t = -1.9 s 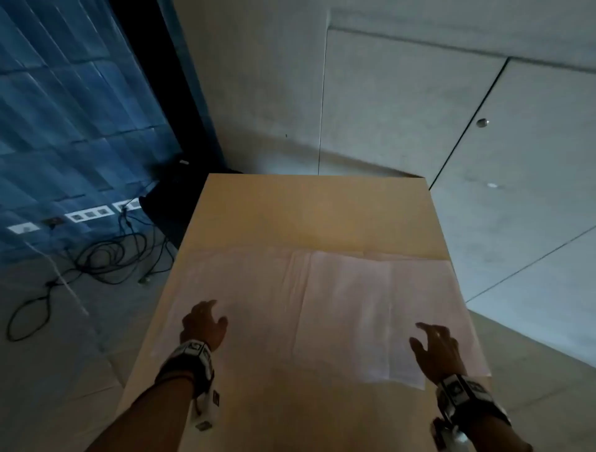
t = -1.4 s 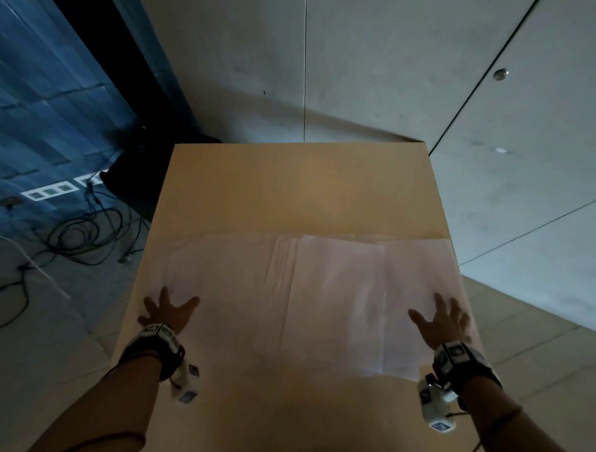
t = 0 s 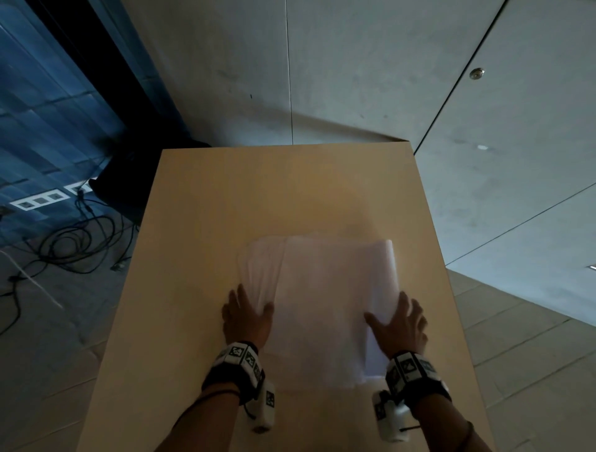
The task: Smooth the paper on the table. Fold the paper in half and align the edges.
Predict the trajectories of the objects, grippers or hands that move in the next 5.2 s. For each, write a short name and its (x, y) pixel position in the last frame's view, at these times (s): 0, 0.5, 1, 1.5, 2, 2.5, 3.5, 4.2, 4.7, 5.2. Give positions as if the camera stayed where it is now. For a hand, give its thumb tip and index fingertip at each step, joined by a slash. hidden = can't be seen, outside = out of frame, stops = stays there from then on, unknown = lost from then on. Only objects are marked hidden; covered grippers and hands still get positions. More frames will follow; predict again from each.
stack of white paper sheets: (319, 309) (330, 309) (333, 313) (335, 313) (335, 315) (342, 316) (328, 313) stops
left hand: (271, 302)/(239, 285) (282, 306)/(252, 290) (287, 312)/(273, 285) (284, 317)/(270, 289) (281, 316)/(264, 291) (290, 318)/(272, 292) (294, 319)/(270, 292) (299, 315)/(267, 296) (289, 289)/(266, 284) (293, 282)/(271, 263)
right hand: (366, 313)/(403, 294) (365, 315)/(390, 294) (369, 317)/(391, 294) (370, 319)/(392, 295) (373, 327)/(411, 304) (389, 332)/(432, 312) (373, 321)/(397, 307) (368, 315)/(394, 310) (371, 292)/(386, 294) (365, 286)/(377, 285)

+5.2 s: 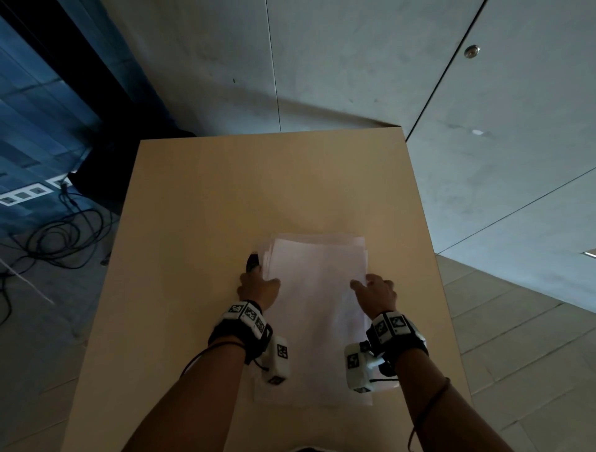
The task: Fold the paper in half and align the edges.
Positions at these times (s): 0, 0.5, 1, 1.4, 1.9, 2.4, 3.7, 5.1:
stack of white paper sheets: (315, 315) (316, 321) (318, 324) (319, 324) (319, 323) (319, 320) (313, 318) (308, 329)
left hand: (278, 280)/(255, 260) (276, 326)/(253, 317) (275, 356)/(248, 345) (280, 367)/(256, 355) (285, 358)/(274, 350) (273, 322)/(257, 316) (271, 288)/(256, 277) (277, 305)/(269, 284)
right hand: (352, 282)/(365, 280) (364, 325)/(379, 320) (372, 353)/(385, 345) (369, 360)/(381, 351) (359, 353)/(369, 347) (361, 326)/(373, 320) (351, 288)/(361, 288) (315, 304)/(330, 288)

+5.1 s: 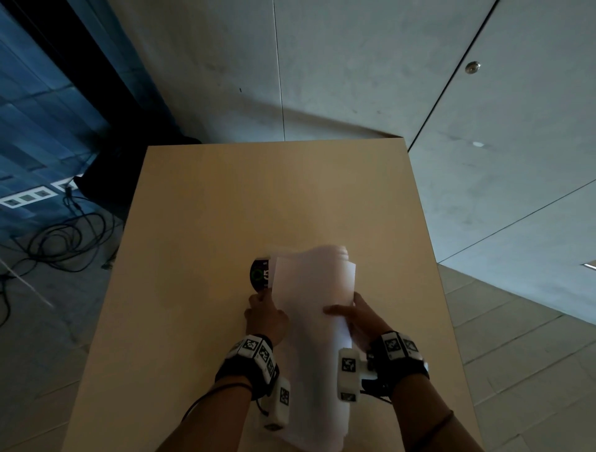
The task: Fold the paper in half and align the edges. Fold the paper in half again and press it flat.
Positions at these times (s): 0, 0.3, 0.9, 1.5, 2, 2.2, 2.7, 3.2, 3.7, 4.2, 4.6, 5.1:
stack of white paper sheets: (310, 336) (318, 334) (323, 282) (312, 283) (309, 291) (304, 281) (308, 282) (306, 284) (307, 282) (334, 286) (336, 289) (314, 270)
left hand: (280, 311)/(272, 290) (287, 312)/(271, 288) (268, 284)/(267, 270) (256, 284)/(252, 263) (263, 294)/(246, 272) (256, 282)/(243, 260) (259, 265)/(245, 249) (233, 247)/(246, 252) (264, 277)/(243, 259) (307, 259)/(311, 242) (250, 286)/(245, 279) (233, 287)/(235, 278)
right hand: (318, 310)/(332, 295) (330, 322)/(334, 309) (371, 285)/(371, 264) (358, 286)/(356, 277) (341, 296)/(369, 260) (344, 281)/(359, 259) (349, 269)/(369, 246) (377, 238)/(367, 244) (375, 238)/(368, 245) (346, 259)/(340, 241) (394, 268)/(396, 264) (367, 269)/(368, 267)

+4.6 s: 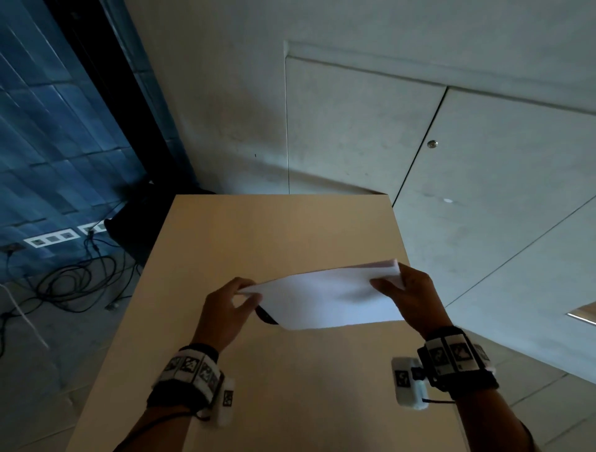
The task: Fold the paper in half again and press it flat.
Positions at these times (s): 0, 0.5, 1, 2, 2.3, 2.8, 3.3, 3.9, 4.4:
stack of white paper sheets: (328, 297) (311, 284) (302, 291) (306, 296) (315, 297) (328, 301) (296, 329) (282, 318) (282, 318)
left hand: (259, 294)/(256, 289) (247, 292)/(247, 287) (253, 295)/(245, 289) (252, 292)/(255, 284) (281, 266)/(289, 255) (258, 282)/(258, 268) (257, 314)/(253, 308) (251, 299)/(245, 298) (246, 312)/(237, 306)
right hand: (372, 278)/(375, 278) (353, 286)/(355, 285) (360, 284)/(358, 282) (367, 272)/(378, 260) (319, 286)/(315, 260) (362, 283)/(357, 276) (322, 314)/(322, 309) (307, 295)/(319, 292) (317, 303)/(329, 294)

